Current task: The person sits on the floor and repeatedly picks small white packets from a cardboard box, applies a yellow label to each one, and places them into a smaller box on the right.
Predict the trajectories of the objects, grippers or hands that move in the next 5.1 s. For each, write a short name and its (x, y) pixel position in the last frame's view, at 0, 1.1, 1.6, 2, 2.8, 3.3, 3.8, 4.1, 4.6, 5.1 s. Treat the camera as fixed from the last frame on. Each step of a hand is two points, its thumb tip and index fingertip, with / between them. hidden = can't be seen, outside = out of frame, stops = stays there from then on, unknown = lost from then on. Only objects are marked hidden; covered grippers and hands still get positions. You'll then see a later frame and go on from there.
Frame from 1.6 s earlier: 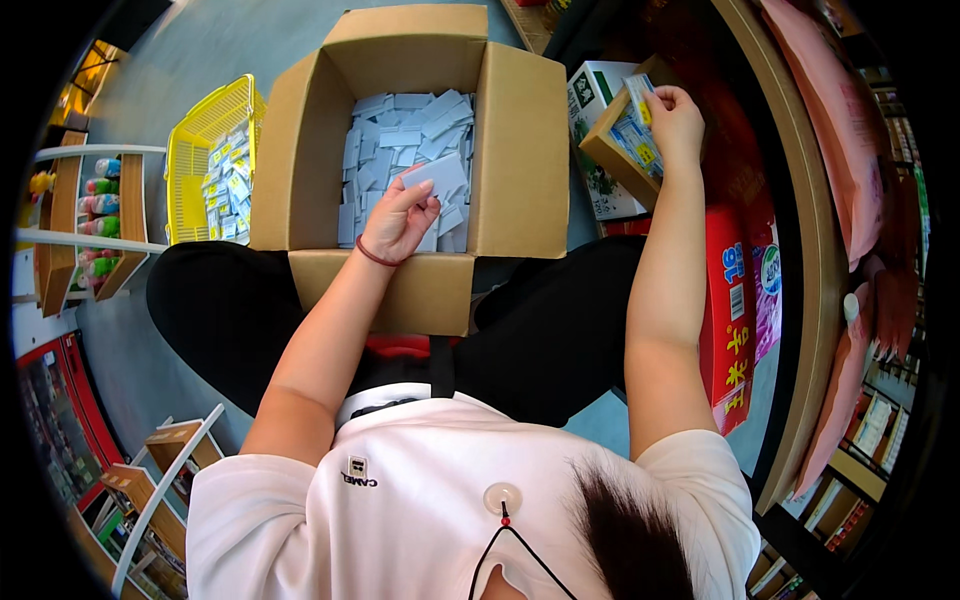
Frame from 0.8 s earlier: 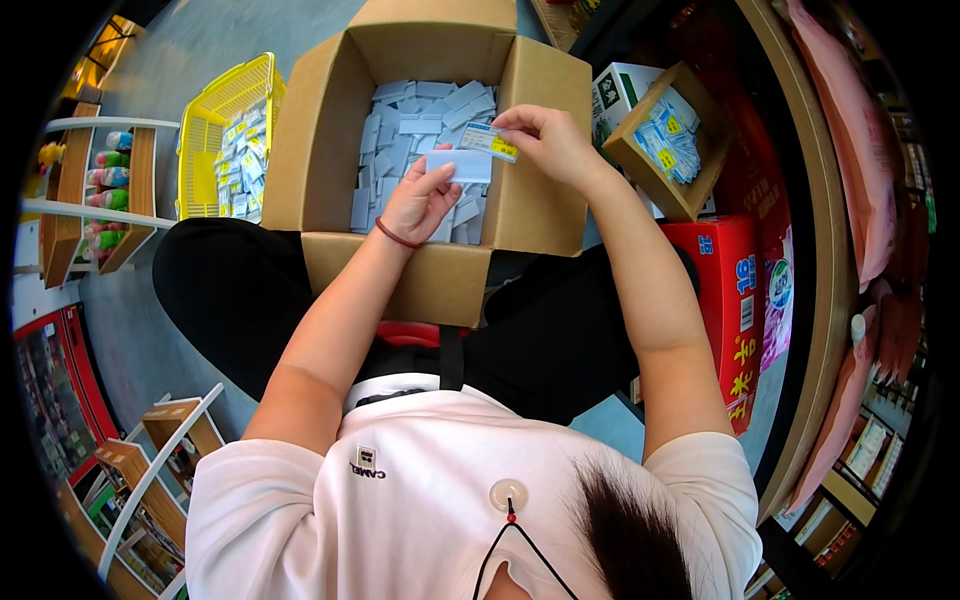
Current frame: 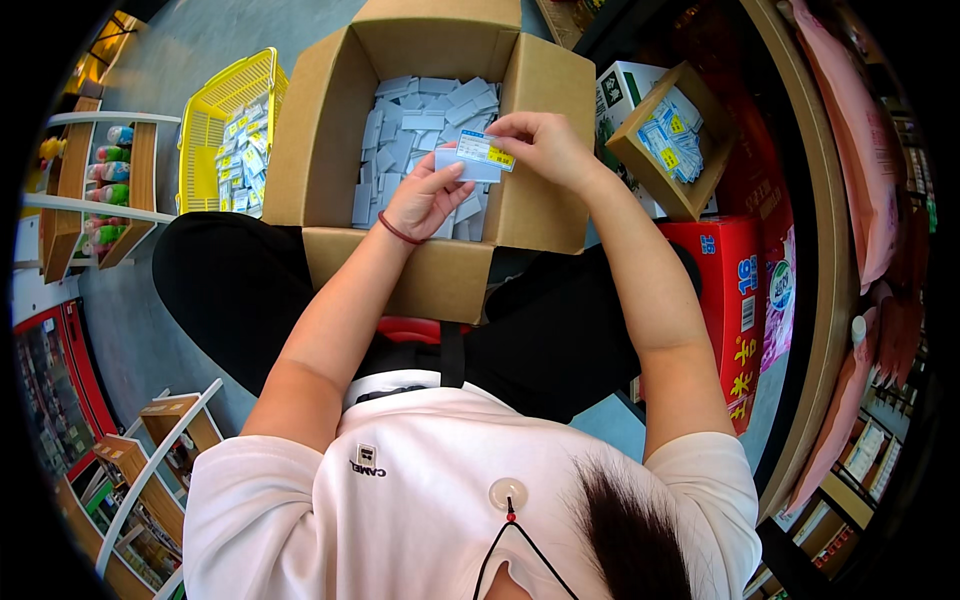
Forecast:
white plastic label holder: (466, 169) (472, 174) (471, 174) (471, 174) (471, 166) (466, 156) (276, 93) hidden hidden hidden
blue and yellow price label: (486, 150) (475, 169) (474, 170) (473, 169) (472, 162) (465, 152) (277, 89) hidden hidden hidden
left hand: (458, 166)/(461, 146) (447, 151)/(471, 151) (445, 152)/(469, 151) (444, 153)/(468, 149) (442, 149)/(465, 150) (446, 158)/(448, 161) (270, 113)/(288, 106) (335, 117)/(343, 114) (383, 124)/(387, 129) (425, 129)/(417, 103)
right hand: (500, 144)/(493, 133) (481, 160)/(477, 152) (483, 157)/(479, 151) (484, 157)/(478, 150) (484, 144)/(484, 145) (489, 137)/(491, 130) (491, 146)/(492, 135) (491, 145)/(493, 134) (499, 155)/(492, 141) (506, 160)/(487, 146)

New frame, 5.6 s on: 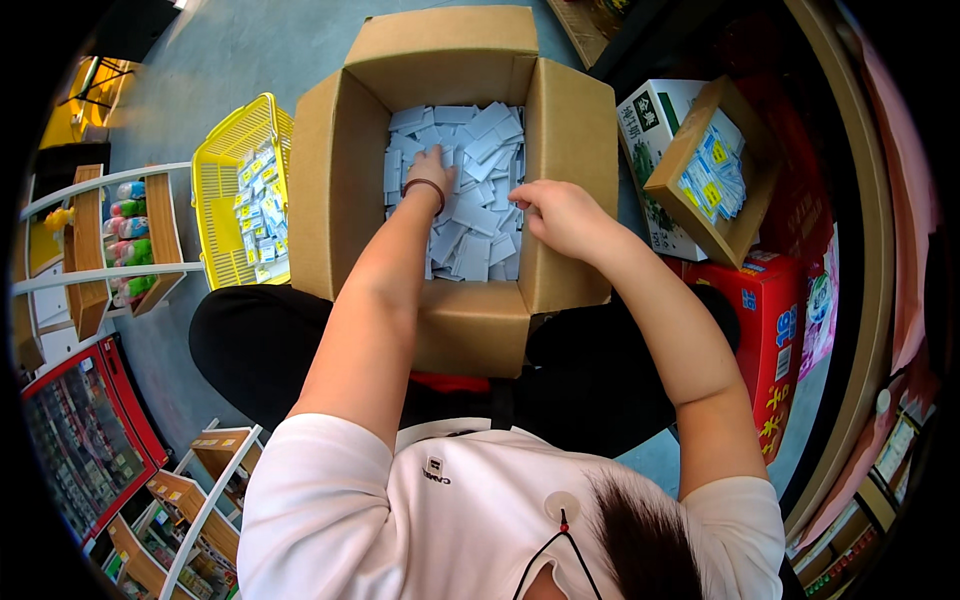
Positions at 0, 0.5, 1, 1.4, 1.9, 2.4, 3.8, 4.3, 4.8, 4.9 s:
white plastic label holder: hidden (440, 157) (497, 210) (538, 253) (542, 253) (537, 246) (514, 227) (524, 234) stops
blue and yellow price label: hidden hidden hidden hidden hidden hidden (537, 203) (529, 218) (525, 230) (526, 233)
left hand: (453, 169)/(437, 148) (442, 167)/(435, 146) (488, 215)/(497, 202) (533, 258)/(538, 256) (537, 261)/(540, 254) (533, 252)/(537, 251) (508, 230)/(515, 229) (518, 237)/(522, 233) stops
right hand: (537, 214)/(515, 198) (530, 212)/(511, 194) (550, 206)/(542, 174) (679, 129)/(681, 114) (691, 172)/(715, 160) (710, 164)/(722, 156) (549, 204)/(549, 192) (541, 224)/(537, 207) (537, 218)/(526, 209) (537, 219)/(527, 212)

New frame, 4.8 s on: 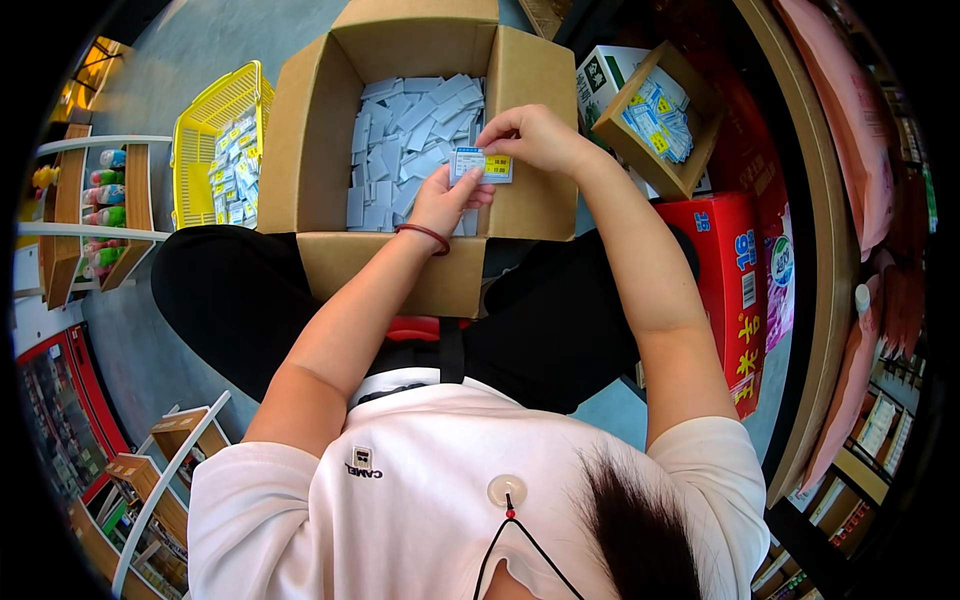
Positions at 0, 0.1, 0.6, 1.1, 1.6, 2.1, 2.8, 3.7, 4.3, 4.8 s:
white plastic label holder: (482, 171) (482, 171) (478, 172) (476, 175) (475, 173) (476, 167) (350, 119) hidden hidden hidden
blue and yellow price label: (483, 162) (483, 164) (479, 168) (480, 172) (476, 172) (477, 166) (352, 117) hidden hidden hidden
left hand: (477, 170)/(481, 172) (477, 169)/(481, 171) (468, 164)/(475, 165) (457, 153)/(469, 162) (450, 150)/(465, 158) (452, 153)/(467, 158) (347, 130)/(350, 124) (381, 118)/(385, 119) (432, 128)/(430, 133) (456, 167)/(449, 157)

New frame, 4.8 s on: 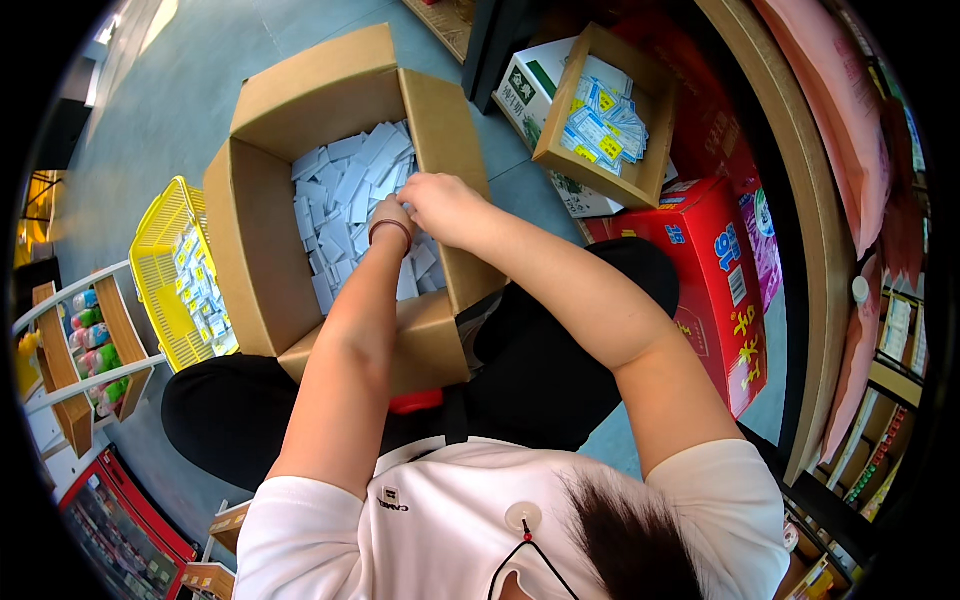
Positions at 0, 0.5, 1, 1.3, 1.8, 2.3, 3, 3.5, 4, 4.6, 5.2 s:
white plastic label holder: hidden hidden (369, 182) (388, 195) (398, 218) (424, 248) (419, 247) (418, 245) (427, 245) (361, 173) (337, 201)
blue and yellow price label: hidden hidden hidden hidden hidden hidden hidden hidden (615, 75) (398, 101) (372, 131)
left hand: (408, 214)/(399, 205) (407, 206)/(401, 203) (352, 202)/(343, 201) (349, 222)/(338, 211) (372, 237)/(379, 231) (399, 262)/(405, 261) (395, 262)/(401, 260) (395, 259)/(401, 258) (406, 258)/(412, 256) (324, 192)/(338, 190) (305, 220)/(320, 216)
right hand: (419, 213)/(406, 202) (416, 214)/(407, 204) (400, 153)/(391, 167) (403, 185)/(394, 179) (410, 211)/(401, 200) (584, 93)/(592, 84) (597, 127)/(616, 112) (611, 110)/(617, 109) (615, 76)/(621, 84) (402, 117)/(400, 84) (387, 145)/(377, 115)

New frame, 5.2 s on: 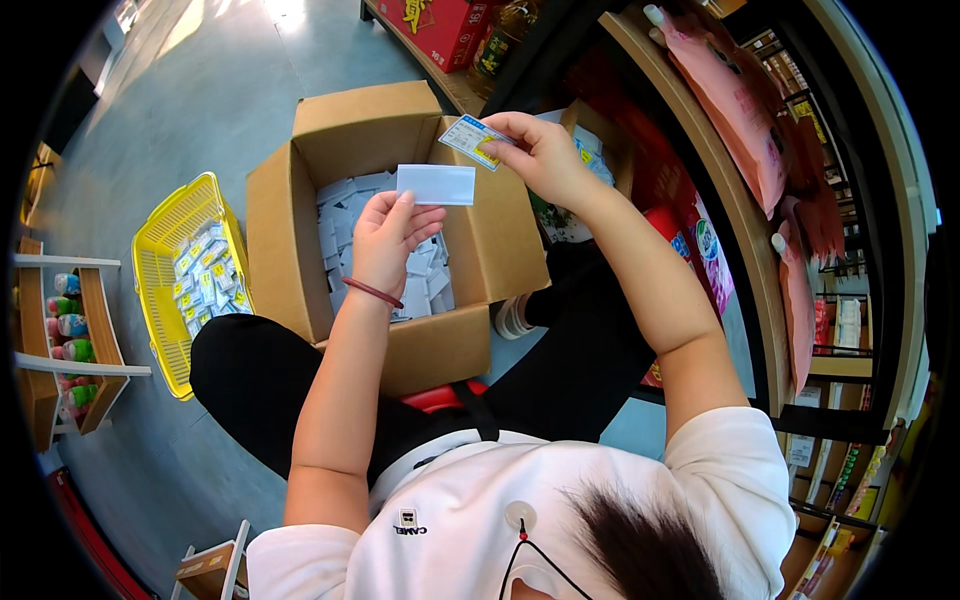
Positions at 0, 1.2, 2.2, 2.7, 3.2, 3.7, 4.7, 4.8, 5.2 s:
white plastic label holder: (435, 184) (452, 198) (443, 206) (437, 207) (327, 223) hidden hidden hidden hidden
blue and yellow price label: (474, 141) (457, 187) (444, 201) (438, 204) (328, 221) hidden hidden hidden hidden
left hand: (407, 194)/(414, 196) (427, 202)/(432, 204) (419, 207)/(424, 209) (414, 208)/(419, 211) (313, 243)/(317, 240) (355, 234)/(360, 235) (399, 264)/(397, 249) (402, 262)/(403, 254) (395, 261)/(395, 252)
right hand: (486, 150)/(477, 132) (468, 179)/(451, 166) (459, 189)/(444, 180) (457, 195)/(440, 185) (486, 236)/(471, 210) (527, 231)/(512, 203) (533, 229)/(518, 199) (532, 230)/(518, 200) (521, 245)/(504, 214)

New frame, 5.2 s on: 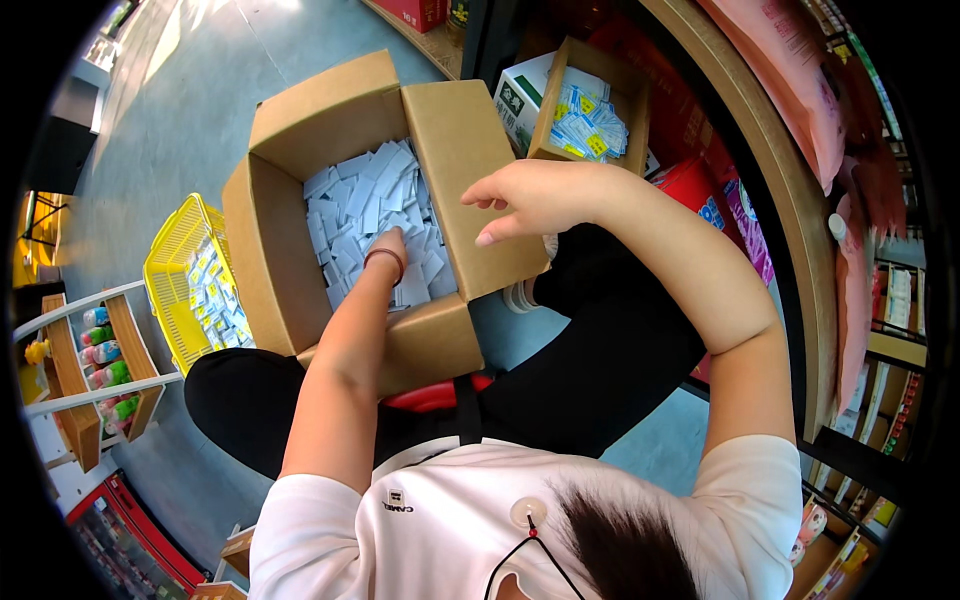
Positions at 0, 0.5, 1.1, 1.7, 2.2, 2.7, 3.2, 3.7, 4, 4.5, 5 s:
white plastic label holder: hidden (434, 239) (449, 246) (450, 244) (453, 245) (441, 240) (437, 240) (431, 239) (432, 243) stops
blue and yellow price label: hidden hidden hidden hidden (581, 47) (424, 197) (430, 197) (438, 194) (443, 206) (438, 234) (438, 241)
left hand: (395, 243)/(396, 233) (432, 248)/(436, 230) (443, 265)/(453, 244) (443, 259)/(454, 240) (445, 260)/(455, 235) (429, 257)/(431, 224) (420, 255)/(424, 221) (412, 254)/(417, 219) (411, 256)/(417, 221) (409, 252)/(422, 223) (400, 238)/(421, 226)
right hand: (488, 239)/(474, 197) (547, 112)/(550, 94) (588, 152)/(606, 128) (597, 130)/(607, 125) (586, 53)/(586, 55) (445, 189)/(445, 178) (450, 182)/(446, 177) (459, 178)/(454, 173) (461, 191)/(457, 186) (453, 216)/(446, 212) (451, 222)/(440, 216)

